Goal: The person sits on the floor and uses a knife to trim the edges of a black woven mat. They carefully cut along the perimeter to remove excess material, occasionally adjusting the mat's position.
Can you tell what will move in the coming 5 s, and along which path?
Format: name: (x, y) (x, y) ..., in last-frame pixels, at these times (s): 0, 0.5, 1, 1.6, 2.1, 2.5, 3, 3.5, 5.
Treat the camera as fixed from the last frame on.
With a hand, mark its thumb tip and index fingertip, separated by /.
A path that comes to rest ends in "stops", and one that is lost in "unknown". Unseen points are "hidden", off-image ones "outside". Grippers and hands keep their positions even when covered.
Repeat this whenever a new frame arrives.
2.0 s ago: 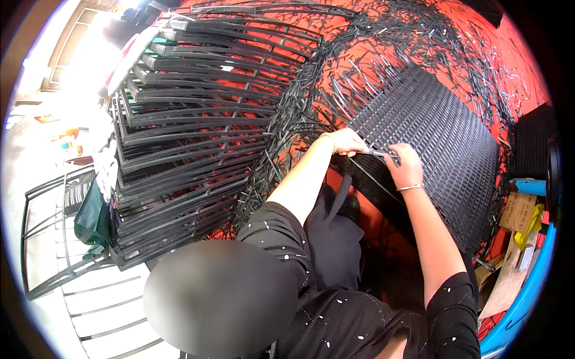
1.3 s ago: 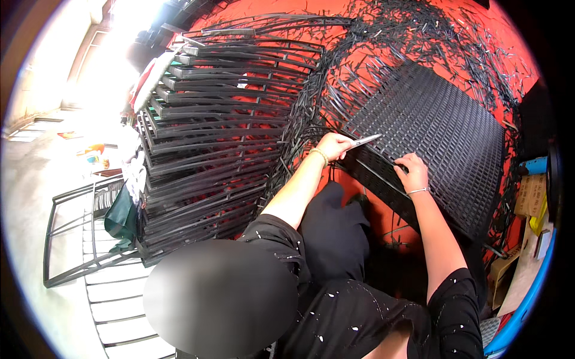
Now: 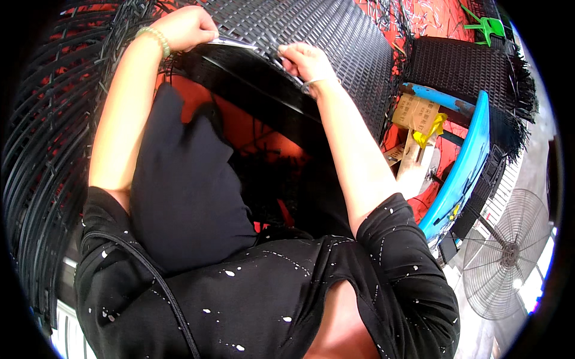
silver metal knife: (232, 43) (232, 47) (232, 47) (230, 48) (214, 20) (212, 16) (189, 10) (199, 4) (283, 40)
black woven mat panel: (301, 45) (301, 45) (301, 45) (301, 45) (301, 45) (301, 45) (301, 45) (300, 42) (316, 53)
left hand: (212, 36)/(207, 41) (216, 44)/(213, 52) (217, 45)/(217, 50) (215, 45)/(213, 52) (191, 29)/(197, 30) (191, 24)/(197, 23) (180, 15)/(185, 13) (192, 7)/(196, 7) (265, 47)/(259, 39)
right hand: (281, 46)/(281, 55) (280, 57)/(287, 60) (274, 58)/(286, 57) (262, 55)/(269, 54) (270, 52)/(273, 53) (250, 52)/(259, 47) (266, 2)/outside (305, 102)/(318, 78) (290, 82)/(292, 80)

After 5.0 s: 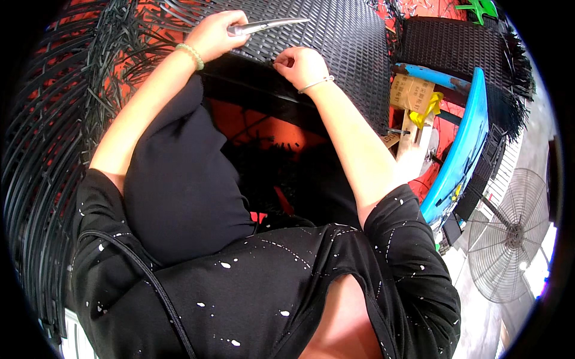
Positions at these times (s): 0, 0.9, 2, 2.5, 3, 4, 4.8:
silver metal knife: (265, 25) (265, 54) (264, 50) (266, 51) (255, 33) (251, 30) (251, 27)
left hand: (247, 34)/(241, 27) (248, 55)/(250, 48) (246, 52)/(252, 45) (244, 54)/(246, 49) (232, 38)/(233, 33) (240, 47)/(220, 50) (246, 45)/(224, 48)
right hand: (276, 67)/(279, 65) (282, 68)/(285, 67) (280, 66)/(280, 66) (280, 72)/(280, 64) (292, 80)/(296, 67) (285, 68)/(289, 63) (282, 67)/(286, 63)

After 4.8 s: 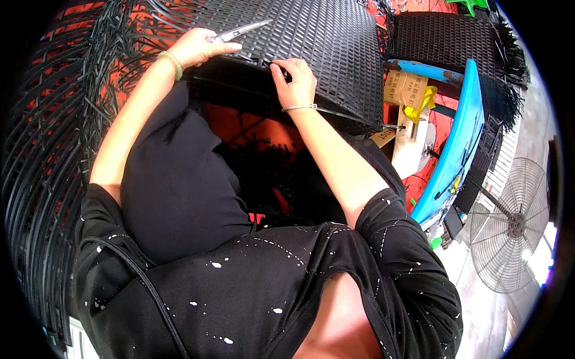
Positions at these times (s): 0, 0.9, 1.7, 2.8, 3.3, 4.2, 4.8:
silver metal knife: (241, 31) (245, 21) (206, 46) (205, 54) (205, 53) (175, 22) (172, 47)
left hand: (236, 49)/(215, 52) (231, 32)/(227, 47) (187, 39)/(187, 47) (183, 52)/(188, 56) (182, 53)/(188, 56) (156, 29)/(165, 35) (153, 46)/(144, 60)
right hand: (273, 68)/(277, 64) (275, 68)/(278, 65) (256, 41)/(247, 43) (258, 59)/(263, 60) (238, 56)/(242, 55) (204, 43)/(206, 36) (214, 53)/(221, 52)

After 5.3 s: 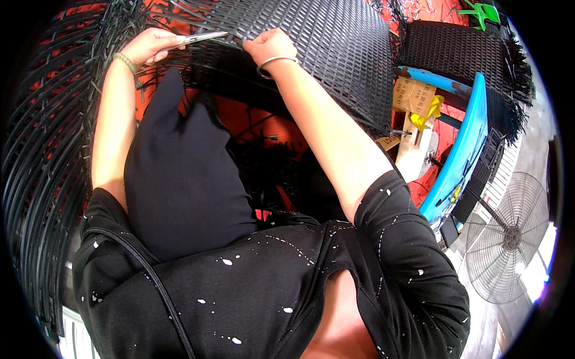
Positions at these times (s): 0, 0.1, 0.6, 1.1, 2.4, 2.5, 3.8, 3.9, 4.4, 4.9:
silver metal knife: (200, 38) (201, 38) (200, 39) (170, 14) (221, 14) (221, 14) outside outside outside outside
black woven mat panel: (302, 38) (302, 38) (302, 38) (302, 38) (302, 38) (302, 38) (307, 33) (308, 34) (308, 28) (299, 35)
left hand: (181, 38)/(180, 48) (180, 39)/(181, 48) (179, 36)/(177, 49) (156, 20)/(166, 27) (214, 28)/(204, 33) (213, 27)/(204, 32) (173, 17)/(167, 25) (167, 20)/(162, 29) outside (179, 4)/(178, 9)
right hand: (245, 45)/(252, 46) (239, 42)/(248, 40) (231, 40)/(239, 35) (218, 42)/(221, 39) (245, 68)/(250, 41) (244, 68)/(248, 42) (268, 71)/(275, 46) (270, 72)/(276, 47) (257, 50)/(268, 30) (199, 21)/(197, 21)

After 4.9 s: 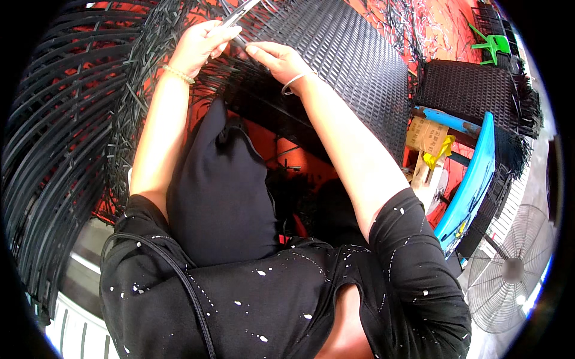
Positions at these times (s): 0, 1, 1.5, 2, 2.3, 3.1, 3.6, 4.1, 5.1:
silver metal knife: (238, 13) (237, 44) (233, 42) (233, 35) (225, 20) (252, 13) (284, 36) (325, 97) (326, 91)
black woven mat panel: (328, 72) (328, 72) (328, 72) (328, 72) (328, 72) (332, 81) (326, 84) stops
left hand: (235, 31)/(232, 35) (238, 64)/(236, 66) (234, 60)/(236, 61) (236, 52)/(234, 59) (230, 46)/(228, 51) (258, 25)/(255, 19) (262, 50)/(260, 56) (300, 105)/(298, 111) (226, 42)/(219, 49)
right hand: (250, 52)/(246, 50) (259, 56)/(267, 57) (246, 54)/(250, 55) (241, 56)/(248, 54) (250, 67)/(258, 60) (256, 82)/(258, 57) (291, 120)/(302, 96) (329, 109)/(319, 108) (324, 111)/(333, 99)

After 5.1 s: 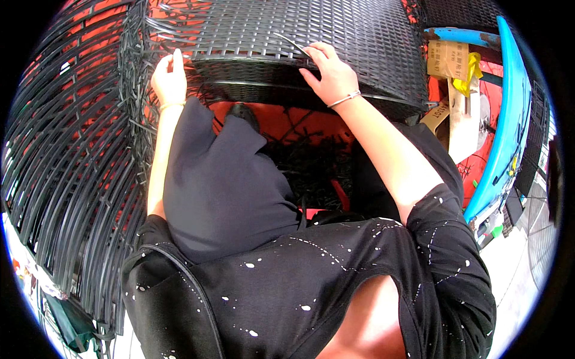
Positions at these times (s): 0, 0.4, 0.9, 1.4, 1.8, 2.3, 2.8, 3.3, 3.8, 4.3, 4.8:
silver metal knife: (296, 47) (291, 51) (292, 53) (301, 54) (317, 45) (389, 76) (381, 77) (433, 79) (422, 90) (423, 84) (418, 83)
left hand: (180, 52)/(180, 60) (170, 50)/(175, 49) (146, 44)/(155, 41) (192, 45)/(180, 41) (250, 65)/(251, 53) (263, 63)/(269, 51) (351, 73)/(355, 71) (353, 92)/(369, 77) (379, 103)/(395, 86) (406, 112)/(418, 94) (409, 94)/(413, 89)
right hand: (305, 69)/(308, 52) (299, 70)/(305, 55) (300, 70)/(306, 56) (312, 63)/(317, 57) (330, 60)/(335, 54) (396, 92)/(399, 84) (391, 87)/(393, 82) (425, 92)/(424, 92) (419, 104)/(417, 98) (419, 100)/(415, 92) (417, 100)/(416, 92)

